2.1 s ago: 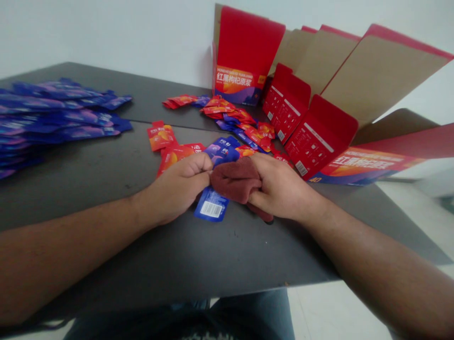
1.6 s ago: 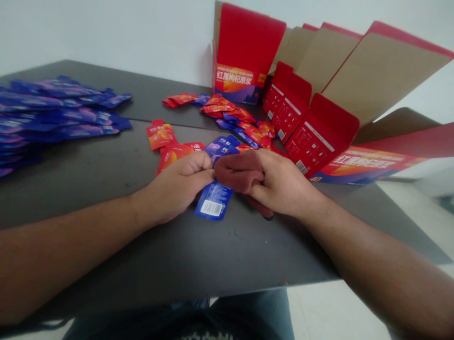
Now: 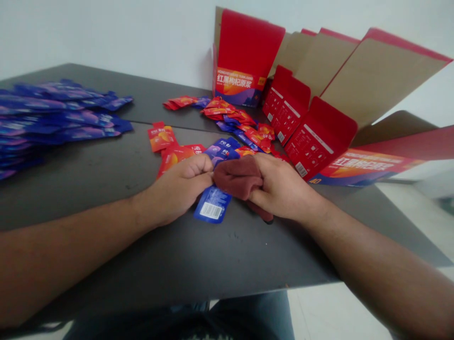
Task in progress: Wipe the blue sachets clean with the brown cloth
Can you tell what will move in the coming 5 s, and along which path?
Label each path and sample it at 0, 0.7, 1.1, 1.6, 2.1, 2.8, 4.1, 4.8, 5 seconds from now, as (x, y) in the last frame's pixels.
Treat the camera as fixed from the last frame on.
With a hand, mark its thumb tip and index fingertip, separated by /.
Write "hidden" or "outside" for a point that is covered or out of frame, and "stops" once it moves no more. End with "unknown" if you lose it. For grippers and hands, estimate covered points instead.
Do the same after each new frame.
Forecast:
brown cloth: (239, 178) (239, 180) (238, 180) (224, 211) (221, 211) (218, 225) (239, 176) (246, 168) (238, 179)
blue sachet: (216, 193) (216, 192) (214, 193) (219, 180) (218, 179) (218, 178) (216, 191) (217, 188) (215, 194)

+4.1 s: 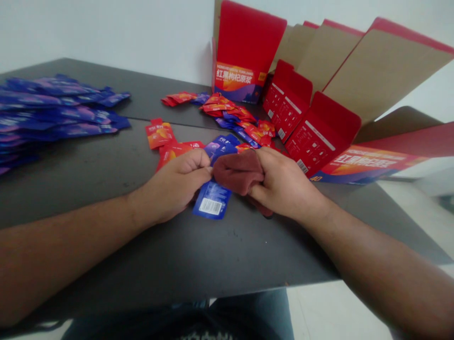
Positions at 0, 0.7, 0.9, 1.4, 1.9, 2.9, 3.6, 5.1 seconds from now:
brown cloth: (239, 174) (246, 165) (238, 176) (246, 165) (228, 198) (230, 191) (246, 165) (243, 168)
blue sachet: (215, 189) (217, 186) (214, 192) (217, 186) (218, 173) (220, 166) (216, 187) (216, 187)
right hand: (244, 186)/(241, 176) (246, 176)/(241, 164) (245, 181)/(238, 168) (245, 177)/(237, 162) (243, 198)/(239, 191) (240, 194)/(237, 186) (246, 178)/(239, 166) (247, 179)/(243, 168)

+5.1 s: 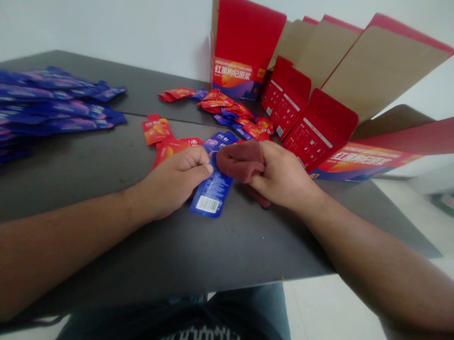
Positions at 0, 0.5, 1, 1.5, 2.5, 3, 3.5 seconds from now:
brown cloth: (241, 164) (241, 166) (229, 188) (222, 205) (238, 175) (242, 170) (245, 164)
blue sachet: (214, 183) (214, 184) (207, 197) (217, 174) (209, 187) (160, 124) (98, 148)
left hand: (213, 171)/(205, 173) (211, 170)/(204, 173) (210, 171)/(203, 174) (211, 169)/(203, 174) (216, 170)/(207, 172) (154, 119)/(152, 125) (93, 155)/(97, 160)
right hand: (245, 176)/(241, 164) (243, 178)/(238, 166) (241, 188)/(236, 179) (236, 198)/(231, 191) (244, 177)/(241, 166) unknown

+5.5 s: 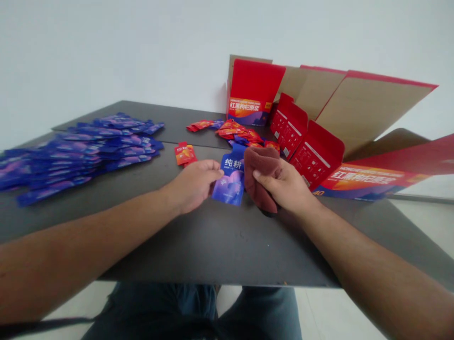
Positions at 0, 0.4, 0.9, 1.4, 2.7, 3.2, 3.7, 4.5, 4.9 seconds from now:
brown cloth: (260, 177) (255, 185) (248, 186) (237, 207) (246, 190) (242, 193) (243, 192) (249, 183) (247, 184)
blue sachet: hidden (229, 185) (230, 194) (232, 185) (229, 198) (227, 203) stops
right hand: (251, 172)/(253, 164) (244, 183)/(243, 176) (253, 190)/(255, 189) (248, 199)/(243, 196) (251, 196)/(248, 192) (251, 196)/(250, 194) (252, 193)/(252, 190) (252, 192)/(246, 181) (252, 193)/(245, 181)

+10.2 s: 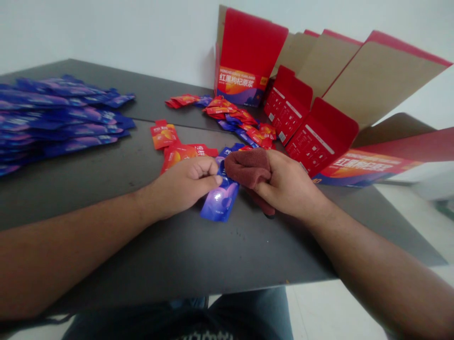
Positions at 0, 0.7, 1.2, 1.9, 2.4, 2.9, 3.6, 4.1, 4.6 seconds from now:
brown cloth: (248, 170) (246, 172) (237, 189) (240, 183) (238, 185) (249, 169) (249, 169) (242, 180) (248, 170)
blue sachet: (223, 191) (221, 190) (216, 197) (217, 196) (217, 196) (221, 191) (221, 191) (218, 197) (220, 192)
right hand: (252, 180)/(243, 162) (250, 183)/(246, 172) (248, 192)/(243, 182) (248, 188)/(244, 179) (248, 190)/(242, 180) (251, 181)/(243, 163) (252, 181)/(241, 163) (249, 186)/(240, 170) (252, 183)/(242, 165)

